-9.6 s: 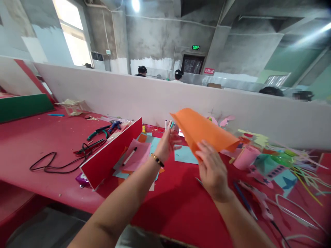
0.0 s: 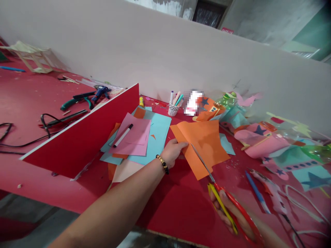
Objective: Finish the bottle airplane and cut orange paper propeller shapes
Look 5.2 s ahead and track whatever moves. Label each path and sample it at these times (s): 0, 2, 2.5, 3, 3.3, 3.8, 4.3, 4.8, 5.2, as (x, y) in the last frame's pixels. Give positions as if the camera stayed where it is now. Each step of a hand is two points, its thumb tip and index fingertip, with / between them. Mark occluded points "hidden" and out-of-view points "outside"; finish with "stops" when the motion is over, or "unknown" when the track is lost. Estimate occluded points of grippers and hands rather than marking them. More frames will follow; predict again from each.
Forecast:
scissors with red and yellow handles: (217, 191) (217, 185) (217, 185) (217, 184) (216, 181) (216, 181) (216, 182) (215, 179) (214, 179)
right hand: (214, 187)/(215, 203) (214, 179)/(212, 193) unknown

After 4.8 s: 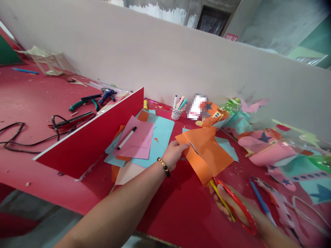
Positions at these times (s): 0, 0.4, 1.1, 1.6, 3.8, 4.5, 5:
scissors with red and yellow handles: (218, 187) (217, 187) (214, 181) (214, 179) (212, 173) (215, 175) (256, 222)
left hand: (192, 144)/(193, 142) (192, 144)/(193, 142) (193, 146)/(194, 145) (193, 147)/(194, 144) (186, 138)/(182, 142) stops
right hand: (220, 188)/(212, 197) (215, 184)/(214, 199) (213, 176)/(212, 191) (212, 176)/(214, 192) (212, 170)/(213, 183) (211, 172)/(215, 184) (242, 220)/(242, 215)

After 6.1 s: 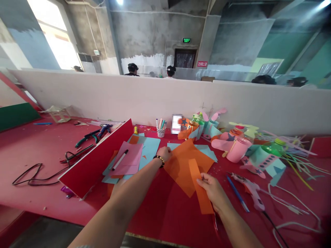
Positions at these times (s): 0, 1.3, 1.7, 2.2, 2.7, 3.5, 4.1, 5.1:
large orange paper sheet: (186, 164) (135, 162) stops
orange paper strip: (200, 186) (184, 175) (179, 174) (181, 175) (179, 174) (177, 168) (175, 168) (178, 162)
left hand: (172, 155)/(171, 154) (180, 157)/(179, 164) (180, 164)/(178, 166) (182, 167)/(180, 167) (182, 168)/(179, 167) (175, 152)/(174, 152) (174, 152)/(172, 155) (177, 159)/(174, 160)
right hand: (196, 178)/(195, 179) (184, 165)/(183, 161) (183, 164)/(180, 159) (183, 165)/(185, 162) (185, 162)/(185, 165) (177, 157)/(180, 163) (173, 161)/(176, 163) (179, 158)/(180, 159)

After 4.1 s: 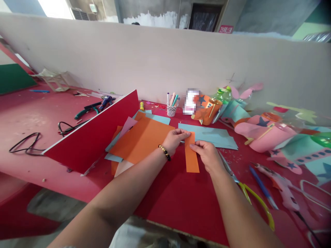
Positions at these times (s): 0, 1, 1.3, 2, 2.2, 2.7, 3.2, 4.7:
orange paper strip: (191, 152) (195, 146) (194, 147) (196, 148) (195, 148) (193, 144) (199, 140) (200, 139)
left hand: (192, 134)/(187, 136) (196, 143)/(190, 143) (195, 142)/(190, 142) (192, 132)/(192, 143) (194, 134)/(196, 143) (196, 143)/(190, 143) (199, 144)/(192, 140) (197, 138)/(193, 139)
right hand: (190, 144)/(191, 147) (197, 141)/(197, 143) (196, 143)/(198, 141) (204, 140)/(203, 138) (204, 141)/(201, 138) (205, 140)/(205, 132) (207, 137)/(206, 137) (204, 138)/(208, 139)

